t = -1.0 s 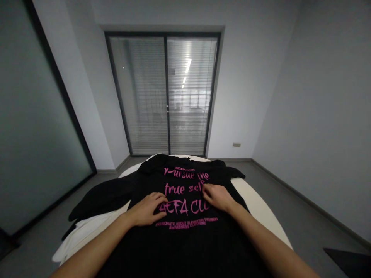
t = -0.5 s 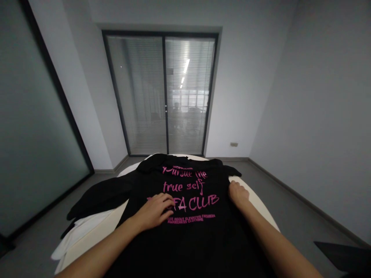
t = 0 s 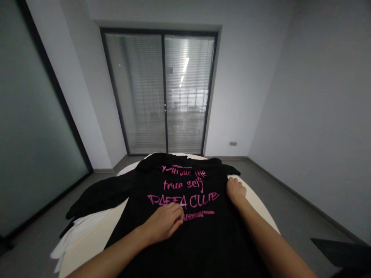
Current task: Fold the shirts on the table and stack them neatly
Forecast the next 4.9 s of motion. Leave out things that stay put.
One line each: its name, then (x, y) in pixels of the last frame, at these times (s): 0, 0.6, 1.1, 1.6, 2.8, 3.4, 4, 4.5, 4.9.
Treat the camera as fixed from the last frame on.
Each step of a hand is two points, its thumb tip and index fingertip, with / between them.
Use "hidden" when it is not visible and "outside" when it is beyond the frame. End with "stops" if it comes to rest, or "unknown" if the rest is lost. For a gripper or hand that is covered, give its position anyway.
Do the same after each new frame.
black T-shirt with pink lettering: (183, 208) (183, 211) (184, 216) (183, 218) (184, 213) stops
left hand: (182, 227)/(184, 224) outside unknown
right hand: (232, 183)/(230, 182) (217, 184)/(216, 182) (211, 183)/(213, 179) (210, 191)/(213, 181) (214, 164)/(216, 164) (217, 163)/(221, 163) (236, 168)/(237, 171) (239, 173)/(242, 176) (239, 171)/(240, 173)

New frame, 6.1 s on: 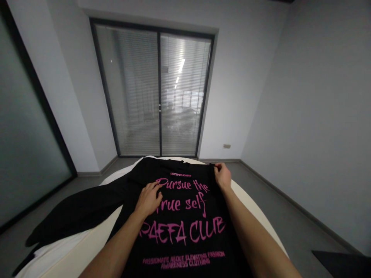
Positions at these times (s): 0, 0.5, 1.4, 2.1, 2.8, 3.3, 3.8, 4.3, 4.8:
right hand: (216, 167)/(216, 166) (214, 180)/(217, 178) (224, 181)/(224, 180) (200, 175)/(200, 174) (197, 176)/(199, 173) (196, 170)/(196, 163) (218, 177)/(221, 177) (221, 175)/(224, 179) (219, 179)/(224, 181)

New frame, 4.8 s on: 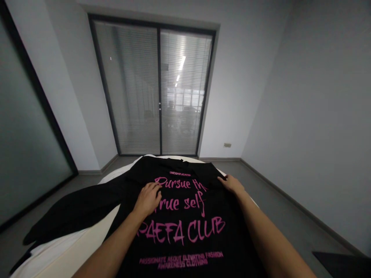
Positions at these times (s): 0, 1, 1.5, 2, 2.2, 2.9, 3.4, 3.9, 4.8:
black T-shirt with pink lettering: (181, 232) (180, 240) (180, 238) (180, 237) (180, 238) (181, 238) (181, 237) (178, 238) (176, 239)
left hand: (160, 191)/(162, 187) outside unknown
right hand: (219, 178)/(224, 180) (224, 183)/(226, 183) (225, 182)/(227, 180) (220, 182)/(221, 178) (223, 180)/(227, 179) (225, 181)/(227, 183) (222, 182)/(221, 176) (203, 178)/(199, 166) (189, 184)/(188, 182)

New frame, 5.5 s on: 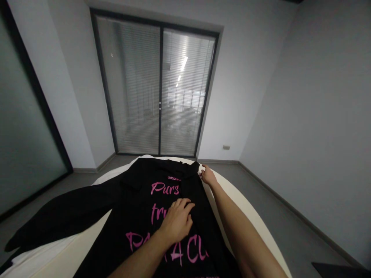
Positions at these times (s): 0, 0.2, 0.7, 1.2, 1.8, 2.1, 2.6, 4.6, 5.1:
black T-shirt with pink lettering: (172, 244) (170, 242) (169, 241) (167, 240) (169, 245) (168, 248) (166, 252) stops
left hand: (189, 216)/(197, 205) (190, 216)/(197, 208) (188, 215)/(196, 204) (188, 215)/(198, 207) (189, 214)/(195, 208) (196, 231)/(207, 231) outside unknown
right hand: (202, 171)/(202, 166) (199, 168)/(199, 163) (196, 158)/(197, 155) (186, 167)/(189, 164) (188, 179)/(190, 181) (195, 198)/(193, 198) (201, 211)/(193, 202) (184, 205)/(180, 204) (182, 210)/(181, 196)

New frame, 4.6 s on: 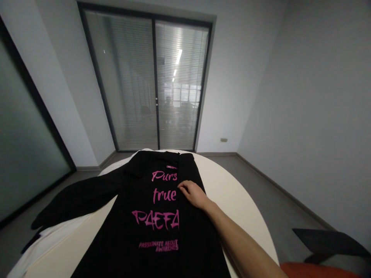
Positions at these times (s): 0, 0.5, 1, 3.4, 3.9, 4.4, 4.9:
black T-shirt with pink lettering: (165, 223) (165, 223) (165, 223) (156, 214) stops

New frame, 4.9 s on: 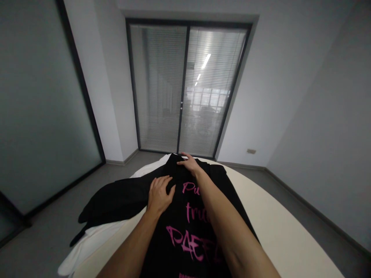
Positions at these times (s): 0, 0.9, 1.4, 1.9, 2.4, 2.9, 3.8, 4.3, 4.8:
black T-shirt with pink lettering: (191, 239) (195, 242) (199, 246) (203, 246) (206, 249) (214, 253) (218, 254) stops
left hand: (173, 185)/(173, 178) (165, 180)/(165, 174) (173, 180)/(178, 172) (194, 199)/(197, 185) (184, 246)/(181, 229) outside/(205, 252) outside outside outside
right hand: (178, 164)/(180, 154) (176, 193)/(178, 181) (184, 198)/(183, 187) (197, 183)/(192, 180) (191, 194)/(188, 181) (196, 190)/(193, 179) (202, 188)/(200, 179) (207, 188)/(204, 180) (208, 188)/(207, 180)

